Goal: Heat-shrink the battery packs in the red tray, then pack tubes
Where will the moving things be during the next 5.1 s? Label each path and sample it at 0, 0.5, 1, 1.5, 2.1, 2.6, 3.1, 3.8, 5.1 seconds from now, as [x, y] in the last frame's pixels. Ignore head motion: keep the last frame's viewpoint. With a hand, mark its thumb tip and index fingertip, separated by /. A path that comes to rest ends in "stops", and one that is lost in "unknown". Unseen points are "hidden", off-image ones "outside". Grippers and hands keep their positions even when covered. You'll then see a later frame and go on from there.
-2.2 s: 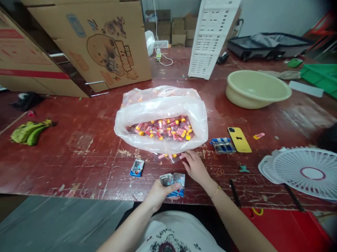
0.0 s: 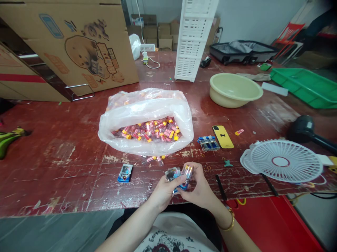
stack of blue shrink sleeves: [173, 178] [176, 180] [177, 180] [176, 179] [163, 182] [169, 184] [166, 184] [153, 173] [172, 173]
pink tube with yellow cap: [186, 176] [188, 180] [189, 181] [190, 180] [261, 230] [232, 214] hidden hidden hidden
pink tube with yellow cap: hidden hidden hidden hidden hidden hidden hidden [166, 134] [184, 175]
left hand: [186, 177]/[185, 175] [189, 181]/[189, 179] [190, 181]/[190, 179] [191, 179]/[190, 177] [175, 185]/[170, 181] [180, 186]/[176, 186] [175, 185]/[173, 183] [164, 174]/[162, 169] [185, 175]/[185, 174]
right hand: [181, 188]/[186, 166] [191, 179]/[192, 175] [184, 194]/[191, 171] [182, 192]/[189, 171] [258, 219]/[262, 224] [233, 212]/[233, 213] [237, 217]/[244, 219] [169, 138]/[168, 134] [176, 190]/[182, 166]

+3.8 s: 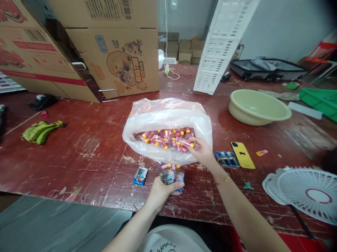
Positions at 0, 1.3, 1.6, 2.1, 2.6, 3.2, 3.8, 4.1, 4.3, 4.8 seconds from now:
stack of blue shrink sleeves: [172, 180] [192, 184] [194, 187] [188, 198] [186, 199] [177, 190] [185, 190] [191, 189] stops
pink tube with yellow cap: [186, 143] [203, 188] [206, 190] outside outside hidden hidden hidden hidden hidden
pink tube with yellow cap: hidden hidden hidden hidden hidden [186, 166] [198, 180] [198, 189] [204, 189] [205, 191]
left hand: [185, 184]/[180, 178] [207, 188]/[205, 187] [209, 189]/[208, 190] [198, 203]/[192, 198] [196, 200]/[192, 197] [190, 192]/[185, 193] [200, 193]/[197, 192] [203, 183]/[204, 187] [206, 187]/[205, 188] [207, 190]/[205, 188]
right hand: [189, 148]/[188, 144] [194, 203]/[202, 179] [210, 191]/[211, 185] outside [262, 244]/[268, 244] [190, 169]/[186, 161] [201, 180]/[203, 173] [190, 206]/[198, 179] [192, 200]/[203, 181] [192, 201]/[205, 181]

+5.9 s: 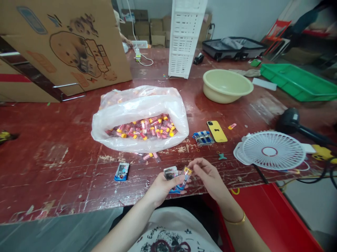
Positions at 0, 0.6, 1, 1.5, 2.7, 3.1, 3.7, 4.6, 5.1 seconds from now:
stack of blue shrink sleeves: [172, 177] [177, 186] [180, 199] [152, 179] [163, 172] [164, 173] [167, 174] [169, 170] [177, 197]
pink tube with yellow cap: [185, 178] [237, 220] [233, 217] hidden hidden hidden hidden hidden [235, 219]
pink tube with yellow cap: [156, 157] [156, 157] [156, 157] [156, 157] [182, 155] [177, 164] [180, 164] [182, 172] [257, 230]
left hand: [186, 177]/[187, 175] [186, 187]/[186, 181] [188, 202]/[188, 198] [161, 180]/[161, 178] [176, 177]/[173, 175] [178, 177]/[177, 173] [181, 180]/[176, 179] [183, 175]/[182, 172] [188, 201]/[186, 201]
right hand: [192, 166]/[192, 166] [246, 210]/[245, 217] [236, 209]/[235, 212] [175, 168]/[173, 165] [180, 162]/[186, 154] [180, 161]/[183, 156] [183, 168]/[182, 162] [175, 185]/[182, 164] [265, 216]/[266, 227]

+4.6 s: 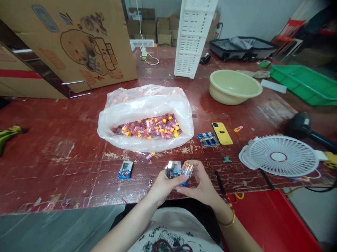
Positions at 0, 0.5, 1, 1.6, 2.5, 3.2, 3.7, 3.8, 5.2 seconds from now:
stack of blue shrink sleeves: [173, 170] [181, 199] [172, 204] [145, 181] [169, 178] [174, 173] [176, 176] [176, 176] [176, 205]
pink tube with yellow cap: [186, 174] [261, 237] [240, 237] hidden hidden hidden hidden hidden hidden
pink tube with yellow cap: [151, 155] [151, 155] [151, 155] [156, 157] [182, 171] [185, 174] [191, 177] [191, 177] [243, 238]
left hand: [188, 177]/[186, 173] [192, 203]/[189, 203] [181, 206]/[181, 204] [154, 180]/[152, 177] [182, 183]/[175, 179] [187, 170]/[189, 171] [190, 177]/[190, 177] [191, 178]/[190, 177] [184, 208]/[186, 204]
right hand: [179, 186]/[186, 165] [271, 224]/[271, 235] [252, 220]/[256, 220] [159, 167]/[154, 163] [183, 164]/[187, 161] [178, 191]/[186, 165] [181, 187]/[191, 168] [181, 186]/[190, 168] [242, 228]/[239, 231]

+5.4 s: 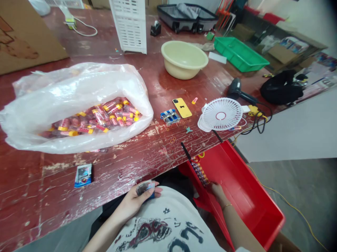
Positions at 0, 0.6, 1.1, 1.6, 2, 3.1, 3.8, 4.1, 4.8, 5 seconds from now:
stack of blue shrink sleeves: [146, 189] [101, 195] [106, 182] [121, 171] [123, 167] [130, 168] [152, 172] [142, 177] [84, 197] [101, 182]
pink tube with yellow cap: hidden [98, 157] [123, 151] [128, 153] [137, 161] [144, 160] [211, 189] [210, 194] hidden hidden
pink tube with yellow cap: hidden hidden hidden hidden hidden hidden hidden hidden [92, 155] [120, 152]
left hand: [155, 188]/[157, 185] [107, 186]/[114, 184] [110, 177]/[118, 173] [135, 169]/[133, 167] [131, 158]/[140, 158] [143, 163]/[146, 161] [162, 170]/[162, 165] [151, 173]/[152, 171] [92, 185]/[99, 182] [110, 175]/[113, 172]
right hand: [208, 179]/[208, 181] [105, 163]/[96, 165] [122, 153]/[123, 139] [131, 156]/[130, 146] [132, 182]/[136, 154] [138, 171]/[142, 156] [214, 181]/[214, 183] [216, 179]/[218, 177] [103, 157]/[91, 152] [118, 155]/[120, 142]

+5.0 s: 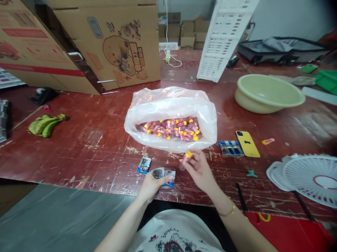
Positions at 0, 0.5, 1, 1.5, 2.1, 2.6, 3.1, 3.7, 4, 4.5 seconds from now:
stack of blue shrink sleeves: [164, 176] [181, 175] [182, 177] [186, 178] [188, 179] [187, 178] [191, 174] [196, 178] [217, 192] [207, 188]
pink tube with yellow cap: [185, 160] [203, 161] [196, 164] [209, 163] [214, 165] [201, 168] [203, 176] [208, 182] [228, 218] [220, 209]
left hand: [174, 176]/[171, 173] [195, 180]/[188, 178] [196, 179]/[193, 178] [195, 173]/[195, 177] [201, 185]/[196, 182] [201, 177]/[200, 177] [206, 176]/[205, 174] [208, 179]/[206, 179] [232, 201]/[226, 202] [223, 192]/[219, 191]
right hand: [184, 162]/[188, 152] [205, 167]/[209, 162] [197, 164]/[201, 159] [208, 161]/[212, 159] [215, 152]/[216, 159] [206, 157]/[206, 160] [193, 187]/[203, 168] [214, 180]/[216, 177] [261, 205]/[252, 200] [243, 216]/[238, 211]

